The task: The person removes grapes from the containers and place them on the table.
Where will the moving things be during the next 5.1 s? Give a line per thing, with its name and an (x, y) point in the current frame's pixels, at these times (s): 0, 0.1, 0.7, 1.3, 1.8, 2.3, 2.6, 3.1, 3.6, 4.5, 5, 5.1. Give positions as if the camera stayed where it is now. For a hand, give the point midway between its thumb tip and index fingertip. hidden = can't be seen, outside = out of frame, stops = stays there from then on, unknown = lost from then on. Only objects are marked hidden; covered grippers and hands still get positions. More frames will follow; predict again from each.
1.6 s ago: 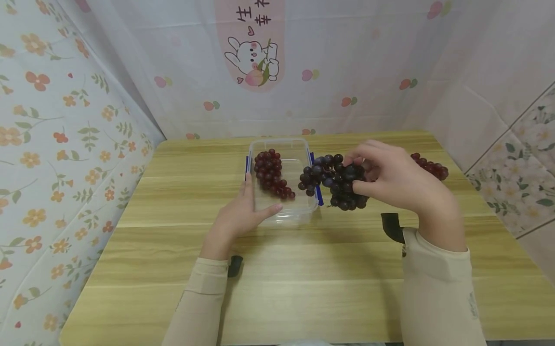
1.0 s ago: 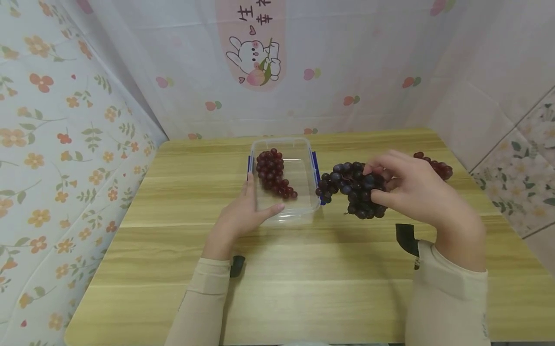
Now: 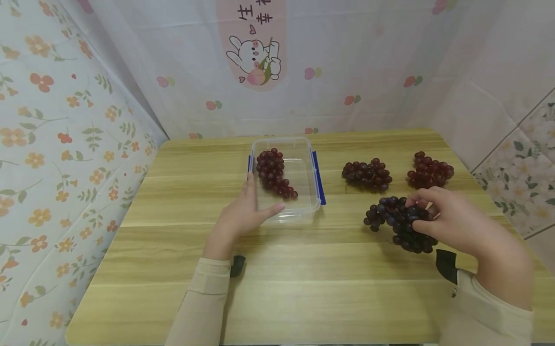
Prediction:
bunch of black grapes: (403, 222) (409, 225) (389, 221) (382, 223) stops
right hand: (413, 217) (417, 219) (399, 215) (387, 211) (391, 210) (393, 205) (390, 204) (386, 198) (365, 181) (297, 162) (274, 157) (271, 157)

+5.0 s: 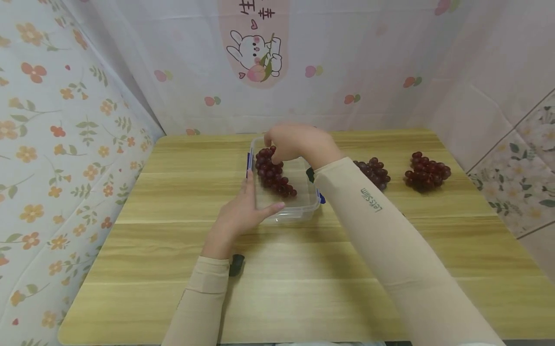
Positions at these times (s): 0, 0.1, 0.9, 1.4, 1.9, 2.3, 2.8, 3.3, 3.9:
bunch of red grapes: (272, 173) (272, 173) (272, 173) (274, 182) (280, 186) (279, 186) (279, 186) (282, 185) (271, 168)
right hand: (275, 155) (271, 155) (269, 174) (266, 181) (274, 186) (270, 174) (270, 168) (275, 171) (267, 154)

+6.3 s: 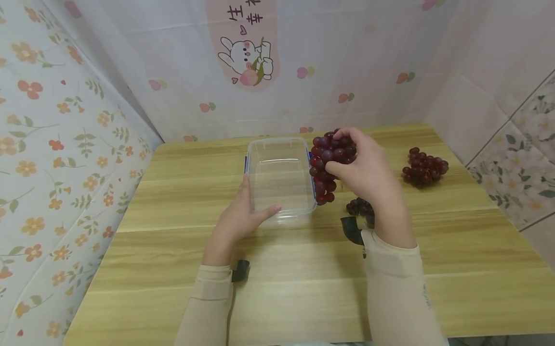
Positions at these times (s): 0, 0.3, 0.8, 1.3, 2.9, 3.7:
bunch of red grapes: (329, 163) (344, 163) (369, 162) (410, 165) (437, 220) (433, 222)
clear plastic container with blue clips: (281, 180) (281, 179) (281, 178) (282, 178) hidden (280, 166)
right hand: (335, 152) (351, 152) (377, 148) (419, 150) (443, 202) (436, 197)

